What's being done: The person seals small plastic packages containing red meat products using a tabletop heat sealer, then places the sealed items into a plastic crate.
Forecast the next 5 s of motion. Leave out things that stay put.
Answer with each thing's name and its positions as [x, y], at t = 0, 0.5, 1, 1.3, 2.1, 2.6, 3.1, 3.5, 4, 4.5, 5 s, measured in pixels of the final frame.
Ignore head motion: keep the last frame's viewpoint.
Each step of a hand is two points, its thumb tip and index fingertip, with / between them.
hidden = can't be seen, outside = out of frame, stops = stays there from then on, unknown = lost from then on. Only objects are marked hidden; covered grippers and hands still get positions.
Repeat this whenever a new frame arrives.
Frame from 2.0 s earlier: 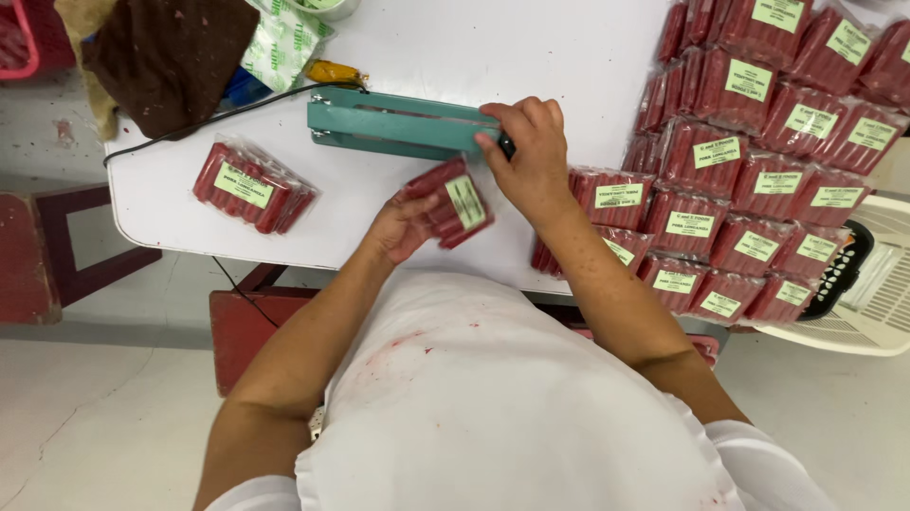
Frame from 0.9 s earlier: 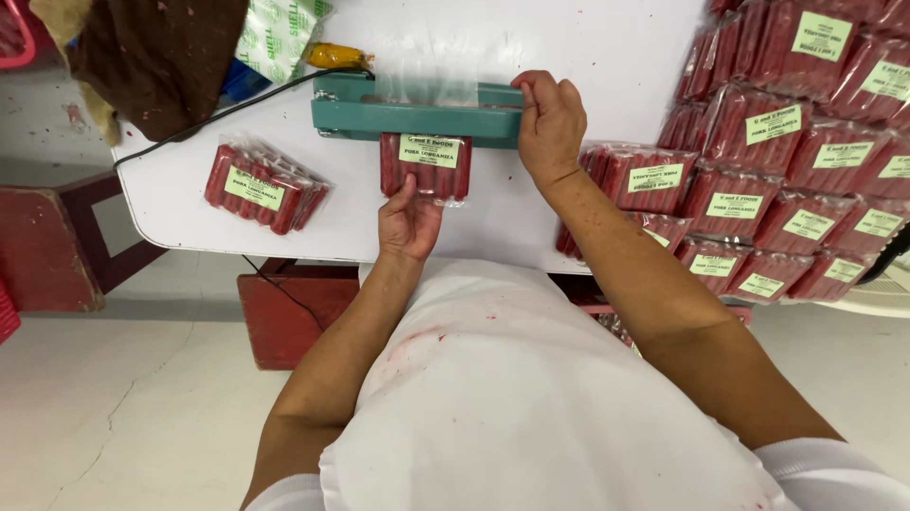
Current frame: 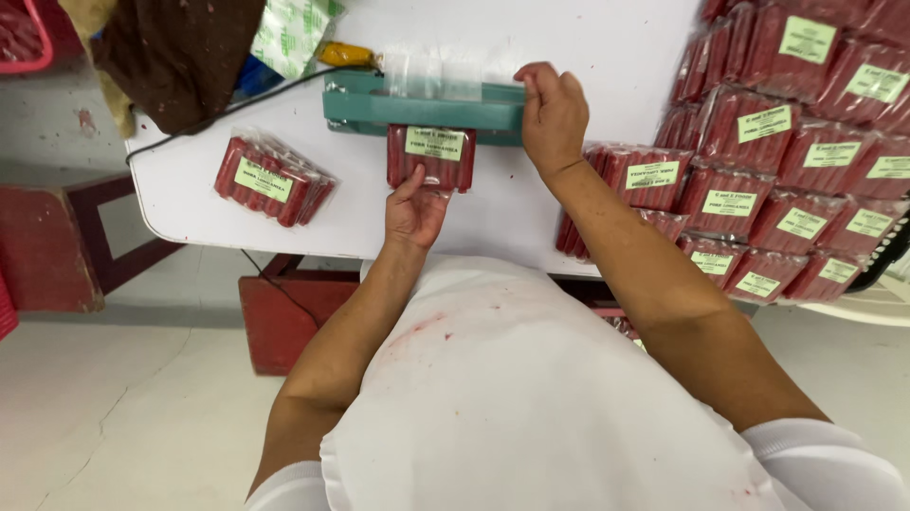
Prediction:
labeled red sausage pack: [431, 156] [410, 221] [269, 224] [252, 178] stops
labeled red sausage pack: [646, 177] [646, 177] [646, 177] [646, 177] [589, 213] [468, 234] [470, 223] [440, 155] stops
left hand: [425, 167]/[423, 150] [403, 226]/[400, 193] [246, 225]/[234, 208] [242, 168]/[184, 185] [539, 232]/[542, 173] [459, 217]/[465, 194] [470, 220]/[467, 197] [418, 168]/[423, 146] [422, 159]/[424, 145] [422, 161]/[427, 142] [429, 163]/[428, 143]
right hand: [533, 78]/[519, 81] [411, 212]/[402, 163] [463, 264]/[442, 235] [639, 168]/[622, 128] [589, 234]/[626, 210] [534, 198]/[529, 196] [579, 144]/[590, 114] [511, 92]/[506, 87] [528, 83]/[513, 83] stops

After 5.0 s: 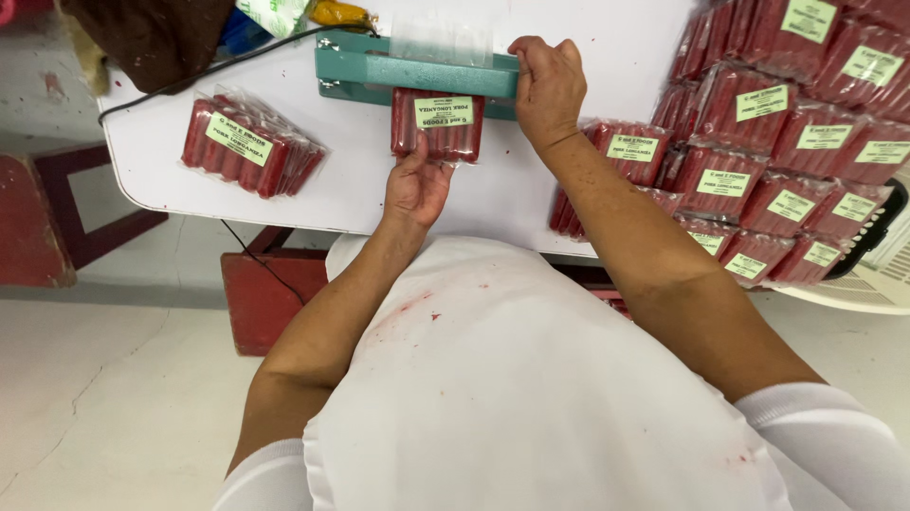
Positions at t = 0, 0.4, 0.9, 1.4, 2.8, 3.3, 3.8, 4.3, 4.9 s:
labeled red sausage pack: [437, 125] [425, 171] [341, 245] [230, 157] hidden hidden hidden hidden hidden
stack of red sausage packs: [257, 148] [257, 148] [257, 148] [257, 148] [594, 344] [587, 339] [595, 340] [590, 343] [594, 331]
left hand: [424, 135]/[422, 115] [410, 193]/[408, 154] [328, 240]/[325, 203] [220, 150]/[196, 152] [601, 370]/[614, 327] [586, 361]/[608, 357] [583, 345]/[589, 303] [586, 346]/[595, 307] [599, 326]/[567, 310]
right hand: [526, 51]/[512, 53] [498, 88]/[505, 39] [352, 254]/[331, 203] [239, 122]/[257, 86] [595, 354]/[593, 341] [574, 354]/[572, 329] [595, 358]/[578, 331] [592, 353]/[578, 355] [602, 349]/[584, 344]

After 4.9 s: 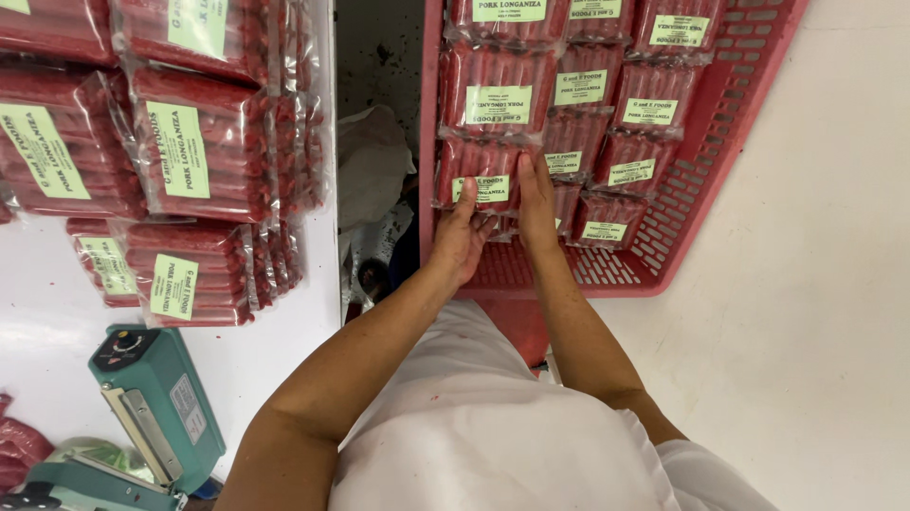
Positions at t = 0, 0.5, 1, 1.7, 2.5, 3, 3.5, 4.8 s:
teal heat sealer: [145, 423] [145, 423] [145, 423] [145, 423] [154, 444] [176, 413] [193, 390] [141, 476]
labeled red sausage pack: [186, 273] [186, 273] [200, 302] outside [194, 452] [216, 422] [215, 422] [206, 491]
left hand: [472, 174]/[474, 179] [458, 299]/[443, 266] [334, 442]/[317, 400] outside [173, 479]/[162, 457] [216, 452]/[213, 427] [208, 450]/[206, 426] outside/[186, 496]
right hand: [524, 156]/[539, 147] [547, 187]/[592, 150] [270, 295]/[119, 328] outside outside [49, 461]/[58, 455] [72, 406]/[83, 406] outside

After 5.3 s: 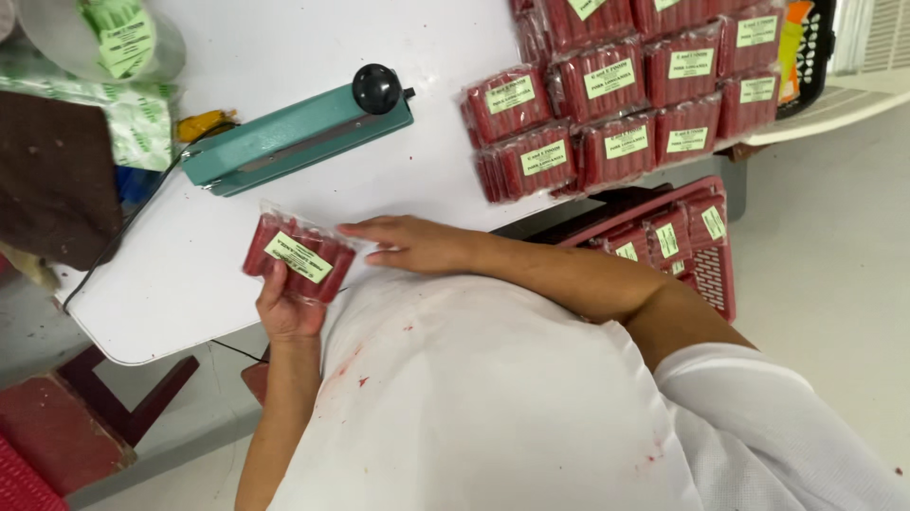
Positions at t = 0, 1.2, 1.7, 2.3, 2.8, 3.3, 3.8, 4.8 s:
teal heat sealer: [296, 139] [296, 139] [296, 139] [278, 135] [292, 133] [289, 132] [286, 139] [292, 131]
labeled red sausage pack: [299, 255] [233, 248] [233, 248] [233, 248] [233, 248] [233, 248] [233, 248] hidden
labeled red sausage pack: [506, 104] [381, 224] [365, 218] [323, 176] [323, 176] [324, 176] [322, 181] [224, 258]
left hand: [275, 253]/[286, 229] [341, 206]/[371, 185] [352, 216]/[342, 201] [308, 192]/[305, 174] [313, 192]/[305, 174] [318, 192]/[308, 174] [318, 195]/[308, 180] [227, 238]/[162, 237]
right hand: [368, 259]/[338, 229] [382, 187]/[380, 168] [376, 110]/[372, 71] [348, 73]/[322, 72] [363, 68]/[346, 70] [362, 66]/[346, 71] [336, 74]/[336, 66] [508, 202]/[487, 155]

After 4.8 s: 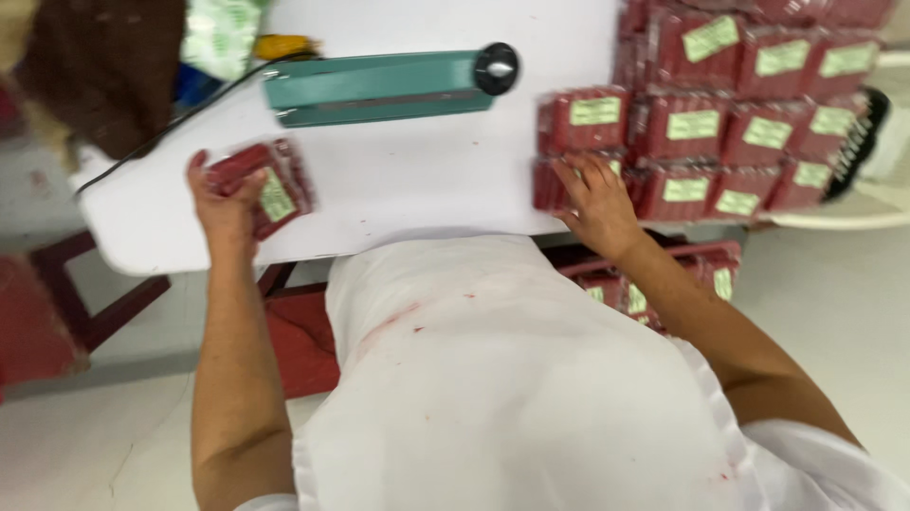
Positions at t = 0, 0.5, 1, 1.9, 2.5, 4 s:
labeled red sausage pack: [587, 118] [578, 121] [510, 164] [457, 199] [435, 187] [441, 208]
left hand: [268, 171]/[201, 151] [284, 173]/[223, 149] [497, 175]/[481, 128] [458, 199]/[454, 172] [422, 177]/[422, 159] [437, 198]/[436, 172]
right hand: [555, 214]/[553, 164] [593, 138]/[582, 67] [524, 178]/[537, 143] [498, 185]/[517, 169] [496, 167]/[504, 105] [553, 145]/[562, 143]

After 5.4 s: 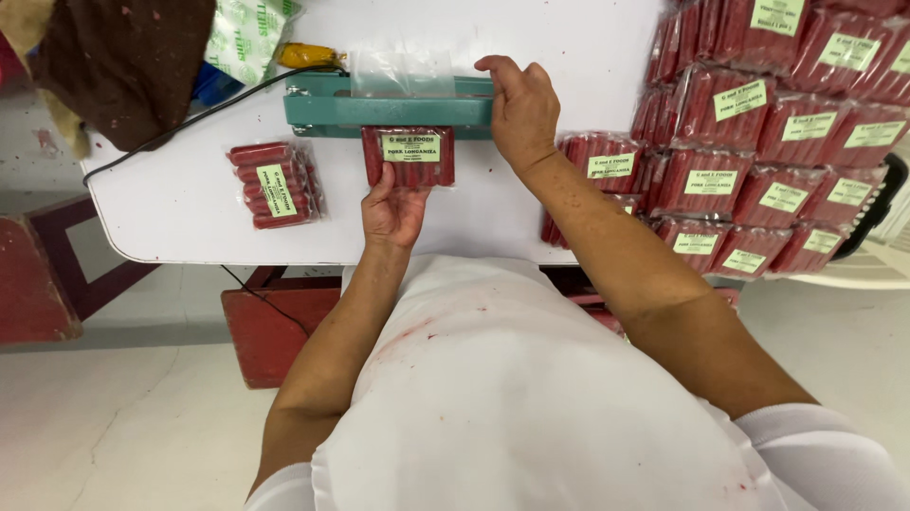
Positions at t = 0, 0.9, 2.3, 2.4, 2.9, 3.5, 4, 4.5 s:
labeled red sausage pack: [409, 155] [408, 153] [263, 204] [262, 194] stops
labeled red sausage pack: [603, 163] [603, 163] [603, 163] [603, 163] [596, 165] [482, 239] [439, 207] [407, 154]
left hand: [390, 164]/[393, 145] [400, 170]/[390, 149] [271, 179]/[215, 165] [264, 168]/[208, 154] [333, 183]/[295, 157] [463, 223]/[472, 203] [431, 198]/[439, 173] [388, 167]/[395, 143]
right hand: [500, 75]/[482, 66] [499, 74]/[478, 71] [548, 206]/[531, 177] [600, 169]/[594, 138] [598, 183]/[600, 155] [512, 194]/[515, 194] [472, 132]/[488, 76] [490, 84]/[477, 84]

